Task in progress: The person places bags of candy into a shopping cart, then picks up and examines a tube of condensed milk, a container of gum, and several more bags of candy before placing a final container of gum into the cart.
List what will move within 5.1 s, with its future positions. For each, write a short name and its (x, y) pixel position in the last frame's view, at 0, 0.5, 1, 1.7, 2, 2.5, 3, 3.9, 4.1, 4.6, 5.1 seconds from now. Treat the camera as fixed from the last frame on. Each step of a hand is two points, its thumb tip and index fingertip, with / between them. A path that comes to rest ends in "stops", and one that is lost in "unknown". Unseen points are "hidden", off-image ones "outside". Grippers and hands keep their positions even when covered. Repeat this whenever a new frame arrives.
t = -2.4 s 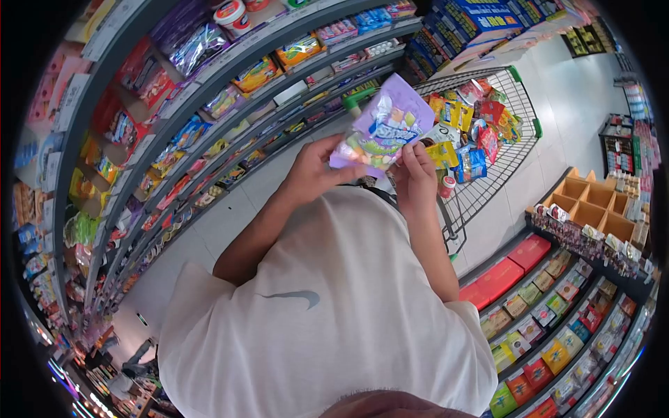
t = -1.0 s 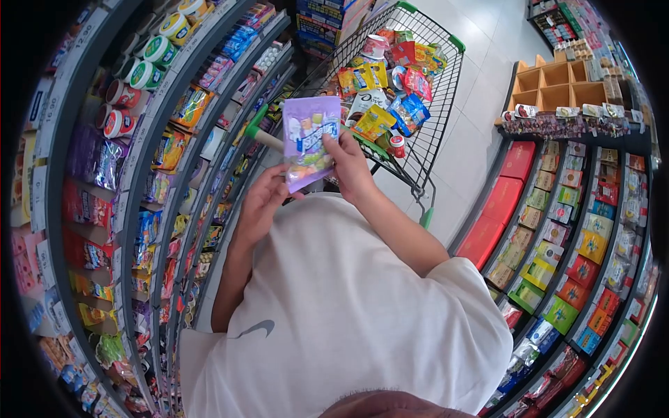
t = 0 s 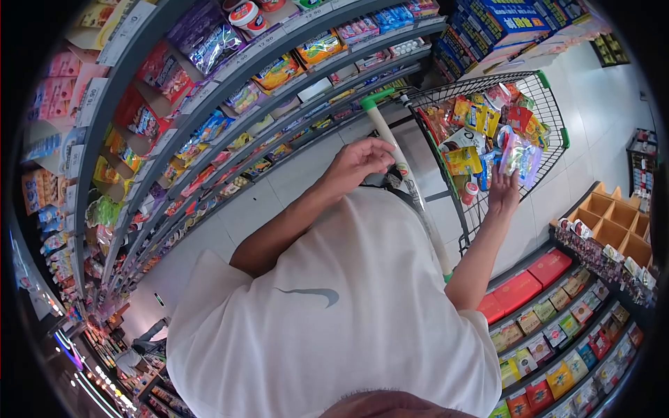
yellow and orange candy bag: (277, 72) (277, 72) (277, 72) (277, 72) (277, 72) (277, 72) (277, 72) (279, 75) (288, 77) (405, 134) (427, 124)
wire shopping cart with green trim: (489, 146) (489, 146) (492, 145) (509, 149) (515, 147) (520, 147) (517, 146) (508, 141) stops
left hand: (387, 160)/(393, 151) (382, 154)/(387, 146) (385, 153)/(389, 146) (412, 156)/(413, 153) (411, 142)/(412, 137) (313, 94)/(299, 83) (263, 75)/(245, 67) (270, 84)/(265, 80) (281, 91)/(275, 88) (386, 115)/(390, 110) (405, 145)/(410, 146)
right hand: (512, 172)/(508, 166) (449, 160)/(453, 151) (393, 166)/(401, 143) (410, 164)/(415, 150) (419, 161)/(425, 147) (426, 159)/(435, 148) (428, 158)/(436, 147) (425, 158)/(435, 144) (428, 156)/(439, 139) (419, 145)/(415, 136) (451, 139)/(435, 134)

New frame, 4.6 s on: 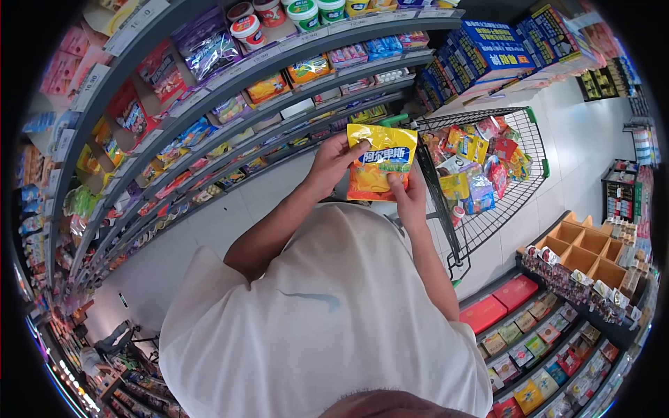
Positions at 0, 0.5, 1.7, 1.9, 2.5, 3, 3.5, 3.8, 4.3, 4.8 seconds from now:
yellow and orange candy bag: (380, 162) (403, 154) (389, 166) (392, 167) (375, 170) (372, 169) (380, 169) (391, 178) (441, 181) (443, 182)
left hand: (364, 143)/(369, 138) (379, 173)/(384, 173) (362, 155)/(367, 162) (365, 154)/(369, 164) (357, 147)/(364, 155) (353, 142)/(363, 149) (356, 138)/(368, 142) (367, 150)/(383, 154) (379, 169)/(390, 168) (381, 171)/(390, 169)
right hand: (393, 174)/(389, 164) (424, 170)/(409, 164) (411, 179)/(405, 182) (413, 179)/(407, 185) (399, 182)/(397, 185) (398, 183)/(397, 189) (410, 182)/(403, 189) (417, 175)/(405, 175) (428, 185)/(417, 196) (433, 186)/(419, 199)

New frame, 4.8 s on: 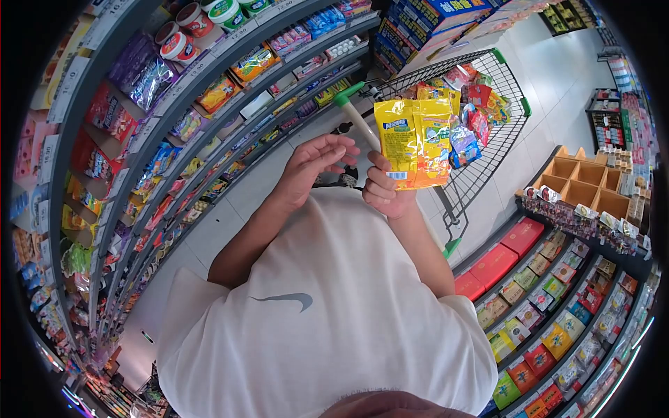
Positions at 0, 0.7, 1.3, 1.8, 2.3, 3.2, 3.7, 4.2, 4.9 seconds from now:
yellow and orange candy bag: (414, 143) (358, 146) (455, 109) (424, 109) stops
wire shopping cart with green trim: (457, 126) (457, 126) (457, 126) (457, 126) (446, 124) (441, 122) (439, 124) (441, 125) (446, 125)
left hand: (340, 149)/(351, 144) (332, 145)/(344, 143) (344, 162)/(351, 155) (325, 154)/(332, 148) (300, 150)/(307, 144) (158, 173)/(151, 171) (173, 154)/(165, 146) (186, 113)/(176, 109) (181, 146)/(179, 143)
right hand: (402, 150)/(389, 168) (385, 150)/(374, 153) (459, 136)/(457, 131) (403, 156)/(412, 142) (370, 149)/(381, 139) (370, 144)/(382, 149) (368, 144)/(380, 151) (370, 145)/(382, 145) (372, 149)/(379, 135)

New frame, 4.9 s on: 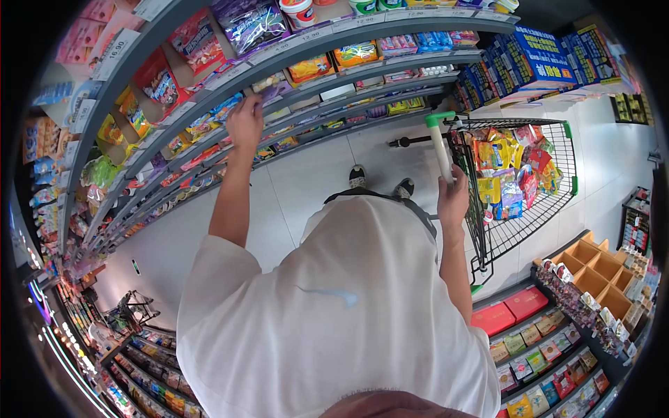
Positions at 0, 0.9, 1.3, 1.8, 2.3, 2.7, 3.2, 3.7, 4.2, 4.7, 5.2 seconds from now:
purple candy bag: (272, 92) (404, 160) (457, 141) (456, 145) (465, 149) (462, 151) (466, 156) (472, 164) (530, 246) (544, 268) (541, 246)
left hand: (261, 103)/(260, 99) (408, 132)/(411, 117) (435, 161)/(435, 143) (438, 168)/(438, 156) (442, 175)/(448, 159) (441, 176)/(446, 165) (442, 178)/(448, 170) (449, 186)/(454, 173) (444, 196)/(454, 179) stops
right hand: (443, 178)/(453, 169) (429, 183)/(424, 173) (462, 178)/(458, 160) (453, 185)/(450, 168) (459, 193)/(459, 171) (459, 193)/(459, 170) (462, 195)/(462, 174) (468, 192)/(464, 179) (511, 242)/(506, 248) (522, 274)/(518, 277) (526, 245)/(519, 246)

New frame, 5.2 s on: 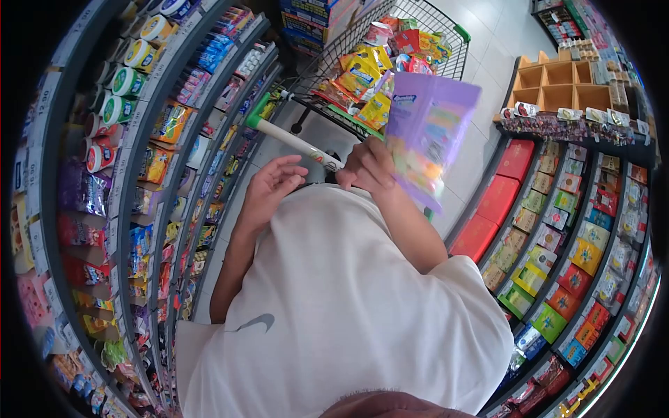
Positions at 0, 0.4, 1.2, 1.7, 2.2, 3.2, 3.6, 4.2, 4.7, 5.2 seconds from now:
purple candy bag: (426, 136) (372, 93) (370, 66) stops
purple gum container with white lid: (176, 7) (176, 7) (176, 7) (176, 7) (176, 7) (176, 7) (176, 7) (173, 3) (189, 48) (238, 70)
wire shopping cart with green trim: (387, 79) (387, 79) (387, 79) (393, 81) (395, 79) (407, 69) (409, 64) stops
left hand: (297, 180)/(298, 159) (297, 178)/(299, 160) (299, 174)/(300, 157) (299, 156)/(296, 137) (308, 152)/(302, 134) (251, 53)/(241, 44) (185, 8)/(160, 4) (182, 2)/outside (167, 48)/(170, 39) (204, 62)/(240, 39)
right hand: (397, 156)/(390, 165) (364, 120)/(362, 119) (360, 132)/(367, 120) (368, 144)/(369, 133) (375, 146)/(373, 133) (390, 121)/(396, 114) (394, 115)/(400, 107) (393, 110)/(401, 103) (408, 122)/(408, 102) (290, 82)/(283, 44)

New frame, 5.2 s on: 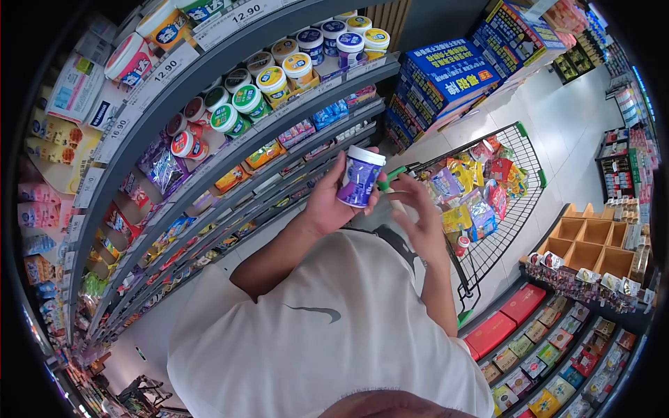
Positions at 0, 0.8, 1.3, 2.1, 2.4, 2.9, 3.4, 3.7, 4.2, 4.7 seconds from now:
purple gum container with white lid: (360, 178) (432, 201) (448, 203) (455, 213) (452, 212) (457, 218) (465, 231) (475, 217) (459, 193) (458, 185)
left hand: (337, 152)/(375, 151) (436, 217)/(430, 172) (444, 222)/(443, 178) (456, 226)/(450, 195) (448, 215)/(444, 189) (444, 230)/(452, 205) (446, 243)/(455, 227) (445, 244)/(451, 228) (447, 236)/(451, 223) (431, 232)/(437, 217)
right hand: (393, 214)/(404, 178) (418, 227)/(458, 184) (434, 233)/(475, 186) (469, 215)/(462, 193) (461, 230)/(467, 199) (468, 232)/(466, 203) (473, 227)/(465, 218) (481, 221)/(474, 218) (463, 194)/(457, 192) (451, 227)/(450, 224)

